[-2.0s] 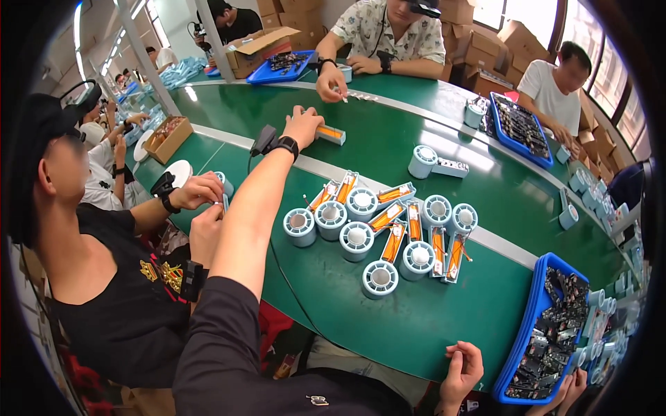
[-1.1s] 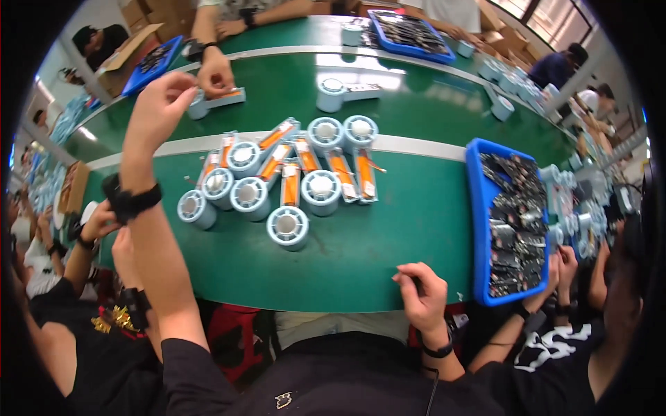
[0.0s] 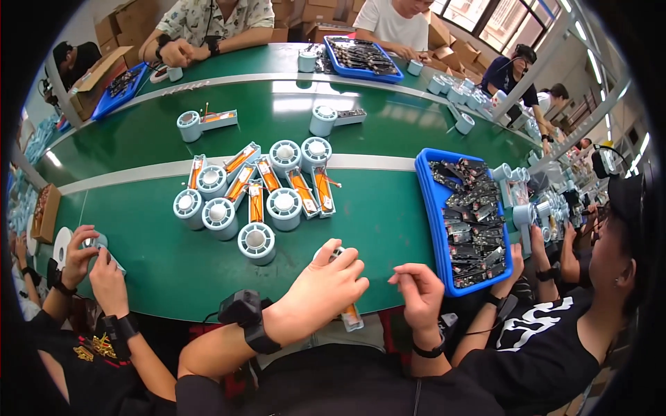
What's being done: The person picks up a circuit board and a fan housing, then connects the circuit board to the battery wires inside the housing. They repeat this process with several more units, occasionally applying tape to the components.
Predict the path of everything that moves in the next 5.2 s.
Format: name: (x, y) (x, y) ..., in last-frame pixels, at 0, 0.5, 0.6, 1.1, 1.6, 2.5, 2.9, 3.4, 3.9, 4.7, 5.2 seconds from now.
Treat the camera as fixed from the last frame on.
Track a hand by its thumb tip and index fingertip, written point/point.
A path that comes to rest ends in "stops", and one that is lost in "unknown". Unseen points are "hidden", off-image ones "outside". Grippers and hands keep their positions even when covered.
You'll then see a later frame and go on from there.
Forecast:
light blue fan housing with orange battery: (343, 289) (351, 267) (345, 256) (329, 250) stops
black circuit board: hidden hidden hidden (483, 160) (295, 325) (332, 269) (335, 262) (324, 270) (328, 272) (321, 275) hidden
left hand: (338, 292)/(351, 284) (358, 280)/(360, 269) (356, 270)/(357, 259) (290, 279)/(292, 267) (279, 286)/(288, 274) (322, 275)/(323, 256) (329, 270)/(337, 251) (330, 278)/(329, 261) (337, 280)/(334, 262) (341, 288)/(340, 272) (326, 209)/(326, 197)
right hand: (402, 272)/(395, 268) (463, 177)/(462, 171) (459, 177)/(458, 171) (471, 167)/(470, 158) (309, 330)/(307, 328) (340, 275)/(336, 266) (339, 262)/(336, 255) (340, 266)/(339, 261) (338, 267)/(337, 265) (334, 272)/(338, 270) (323, 280)/(326, 275)

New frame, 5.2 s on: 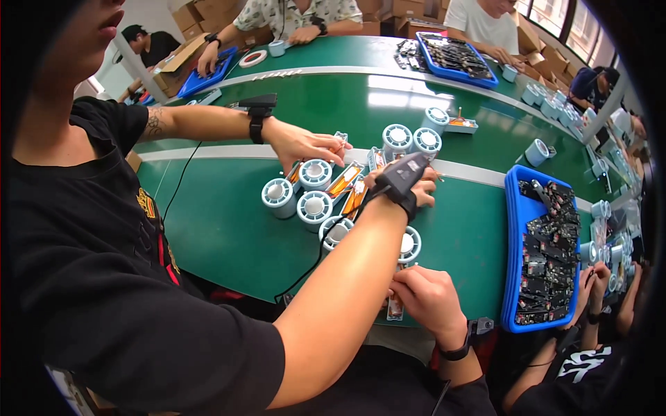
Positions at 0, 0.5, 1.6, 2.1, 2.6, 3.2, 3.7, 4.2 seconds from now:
black circuit board: hidden hidden hidden (368, 280) hidden hidden (380, 290) hidden
left hand: (413, 214)/(415, 201) (441, 188)/(441, 189) (377, 286)/(380, 271) (378, 287)/(384, 271) (410, 220)/(425, 216) (437, 214)/(443, 196) (393, 258)/(408, 253) (384, 288)/(392, 281)
right hand: (394, 284)/(397, 281) (389, 285)/(393, 280) (385, 275)/(393, 268) (411, 272)/(412, 266) (394, 276)/(391, 265) (387, 289)/(388, 280) (391, 291)/(390, 284) (387, 294)/(390, 285)

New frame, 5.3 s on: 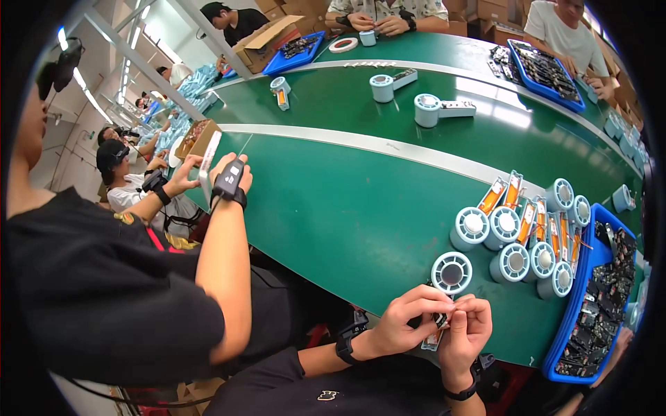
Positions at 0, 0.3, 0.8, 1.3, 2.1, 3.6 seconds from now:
black circuit board: (439, 317) (430, 292) (419, 284) (418, 278) (415, 277) (407, 288)
left hand: (435, 318)/(451, 305) (431, 320)/(445, 304) (421, 322)/(432, 302) (418, 313)/(423, 300) (410, 308)/(416, 298) (406, 307)/(425, 295)
right hand: (454, 308)/(458, 307) (445, 307)/(448, 307) (434, 308)/(434, 306) (433, 303)/(437, 292) (425, 307)/(428, 296) (428, 301)/(423, 283)

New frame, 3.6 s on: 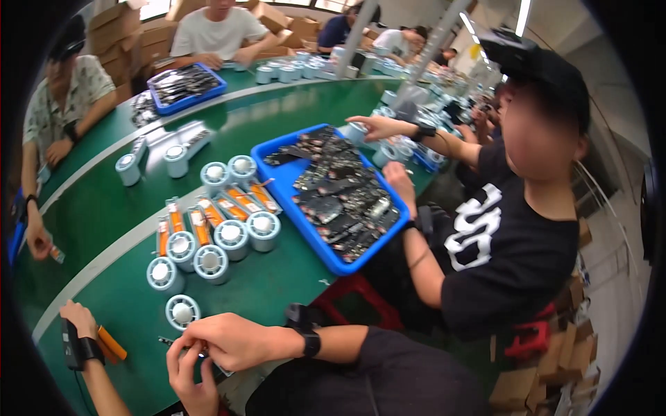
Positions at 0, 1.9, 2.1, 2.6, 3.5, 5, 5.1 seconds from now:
light blue fan housing with orange battery: (187, 320) (213, 326) (219, 318) (202, 320) (200, 317) (199, 323) (199, 323)
black circuit board: (187, 348) (230, 312) (242, 309) (227, 320) (230, 318) (214, 325) (214, 325)
left hand: (209, 359)/(202, 340) (222, 324)/(217, 320) (222, 322)/(220, 316) (200, 336)/(199, 326) (199, 334)/(200, 321) (205, 339)/(206, 334) (205, 337)/(206, 333)
right hand: (208, 342)/(188, 336) (238, 314)/(225, 296) (239, 319)/(227, 301) (228, 333)/(218, 311) (229, 330)/(221, 309) (232, 337)/(217, 319) (233, 335)/(218, 318)

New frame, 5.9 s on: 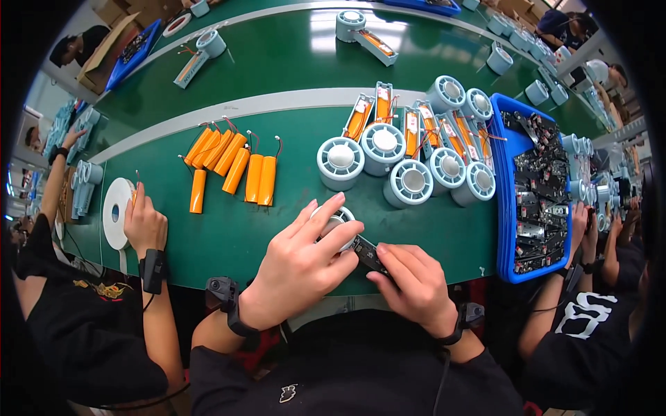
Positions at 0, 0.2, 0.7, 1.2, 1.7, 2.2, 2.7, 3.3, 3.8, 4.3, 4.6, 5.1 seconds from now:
light blue fan housing with orange battery: (349, 235) (347, 232) (355, 235) (361, 258) (363, 271) (419, 312) (441, 30) (483, 65) stops
black circuit board: (371, 256) (369, 252) (383, 257) (388, 249) (384, 245) (386, 229) (380, 50) (427, 51) (497, 62) stops
light blue fan housing with orange battery: (361, 33) (361, 33) (361, 33) (361, 33) (361, 33) (361, 33) (361, 33) (496, 49) (592, 209) (408, 284) (389, 251) (384, 248)
left hand: (343, 256)/(341, 253) (343, 254)/(340, 251) (347, 259)/(341, 254) (361, 244)/(365, 242) (359, 244)/(360, 241) (353, 238)/(354, 240) (368, 53)/(367, 49) (453, 72)/(463, 63) (499, 203)/(523, 194) (382, 304)/(415, 295) (370, 267)/(393, 264) (361, 269)/(385, 257)
right hand: (372, 273)/(381, 246) (373, 273)/(379, 245) (391, 271)/(382, 245) (398, 250)/(392, 231) (394, 247)/(388, 232) (442, 247)/(400, 232) (396, 266)/(372, 269) (387, 275)/(379, 274) (385, 282)/(380, 281) (464, 275)/(462, 260) (540, 174)/(543, 168) (535, 175)/(538, 170)

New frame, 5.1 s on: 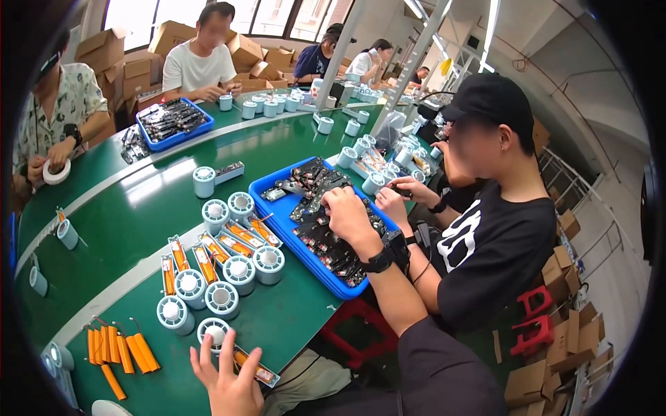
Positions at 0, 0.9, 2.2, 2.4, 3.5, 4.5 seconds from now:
black circuit board: (326, 208) (234, 398) (238, 368) (242, 367) (246, 366) (251, 367)
left hand: (244, 371)/(250, 354) (238, 397)/(231, 390) (245, 375)/(234, 357) (247, 373)/(236, 355) (257, 369)/(247, 352) (260, 372)/(249, 353)
right hand: (326, 209)/(325, 203) (265, 389)/(253, 376) (246, 362)/(236, 361) (246, 360)/(250, 360) (255, 361)/(256, 352) (261, 356)/(248, 345)

